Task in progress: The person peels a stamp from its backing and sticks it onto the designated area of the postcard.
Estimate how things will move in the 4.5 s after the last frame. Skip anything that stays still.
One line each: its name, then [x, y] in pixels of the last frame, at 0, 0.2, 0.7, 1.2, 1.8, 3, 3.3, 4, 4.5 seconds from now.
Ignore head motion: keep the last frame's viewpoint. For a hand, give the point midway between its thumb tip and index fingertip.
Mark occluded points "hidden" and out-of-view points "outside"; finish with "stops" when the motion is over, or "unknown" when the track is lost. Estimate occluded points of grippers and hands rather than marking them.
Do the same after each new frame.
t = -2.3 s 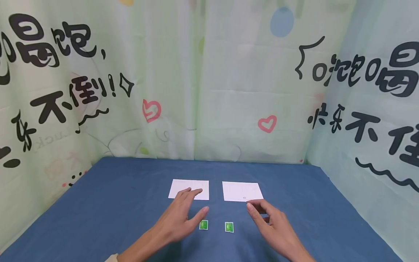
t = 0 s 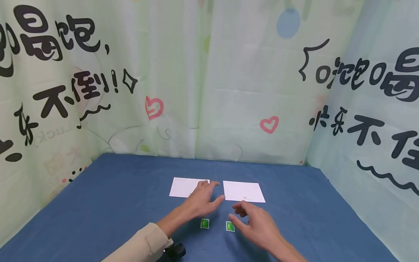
left hand: [227, 189] [227, 190] [232, 190] [232, 188] [233, 188] [235, 191] [234, 194] stops
right hand: [235, 211] [235, 213] [234, 214] [235, 214] [235, 215] [235, 220] [235, 221] [235, 224] [237, 224]

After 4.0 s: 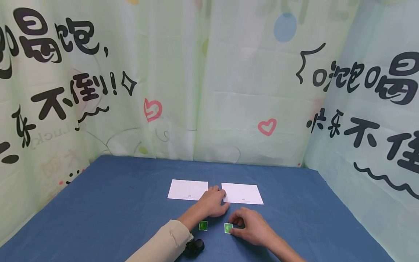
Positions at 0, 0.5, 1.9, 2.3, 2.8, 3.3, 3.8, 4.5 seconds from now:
green postage stamp: [228, 229] [229, 229] [230, 224] [234, 218] [238, 212] [237, 204] [236, 195] [237, 178]
left hand: [232, 199] [232, 199] [235, 196] [235, 193] [233, 188] [229, 178] [227, 171] [230, 172]
right hand: [234, 226] [235, 226] [237, 219] [240, 214] [245, 207] [245, 200] [244, 192] [246, 177]

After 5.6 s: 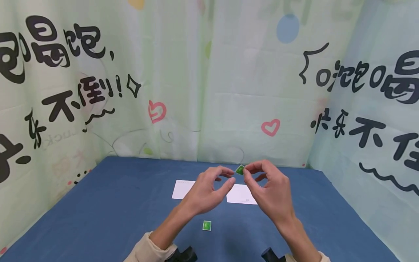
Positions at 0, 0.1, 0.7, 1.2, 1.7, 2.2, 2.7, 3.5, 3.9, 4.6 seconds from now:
green postage stamp: [240, 170] [240, 170] [238, 170] [236, 172] [234, 171] [233, 171] stops
right hand: [250, 171] [250, 171] [249, 172] [244, 174] [241, 176] [239, 178] [238, 179] [239, 178] [239, 177] [243, 176]

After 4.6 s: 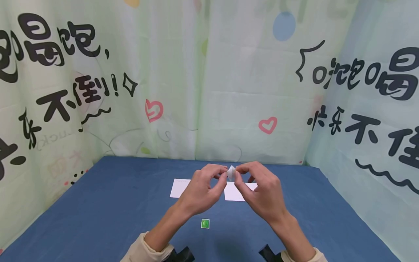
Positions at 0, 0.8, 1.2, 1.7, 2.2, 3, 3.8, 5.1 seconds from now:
green postage stamp: [230, 172] [225, 167] [223, 164] [223, 164] [224, 166] [226, 168] [227, 169] [227, 173]
white stamp backing paper: hidden [236, 169] [243, 219] stops
left hand: [234, 174] [227, 169] [225, 167] [225, 167] [226, 168] [228, 170] [229, 171] [231, 173]
right hand: [241, 174] [245, 171] [244, 171] [244, 171] [242, 173] [237, 176] [235, 177] [234, 179]

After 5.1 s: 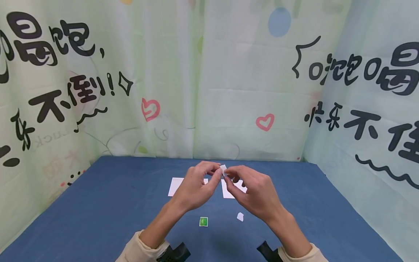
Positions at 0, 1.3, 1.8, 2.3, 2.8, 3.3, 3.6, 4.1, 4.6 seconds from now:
green postage stamp: [224, 171] [225, 171] [229, 169] [234, 167] [239, 166] [244, 167] [246, 168] [248, 172] [249, 176]
left hand: [228, 171] [228, 175] [226, 174] [224, 174] [222, 174] [221, 176] [219, 178] [221, 181] [224, 184]
right hand: [231, 177] [236, 174] [239, 172] [243, 169] [248, 168] [252, 168] [254, 169] [256, 171] [256, 175]

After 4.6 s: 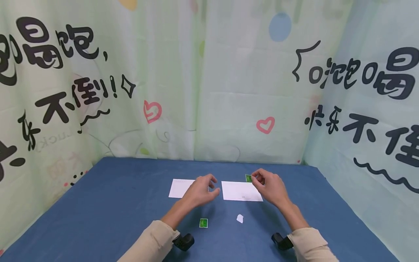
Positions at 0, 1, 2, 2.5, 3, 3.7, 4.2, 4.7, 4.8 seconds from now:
green postage stamp: [249, 178] [251, 182] [254, 184] stops
left hand: [224, 186] [228, 185] [230, 186] [231, 187] [230, 189] [230, 193] stops
right hand: [256, 177] [258, 180] [261, 182] stops

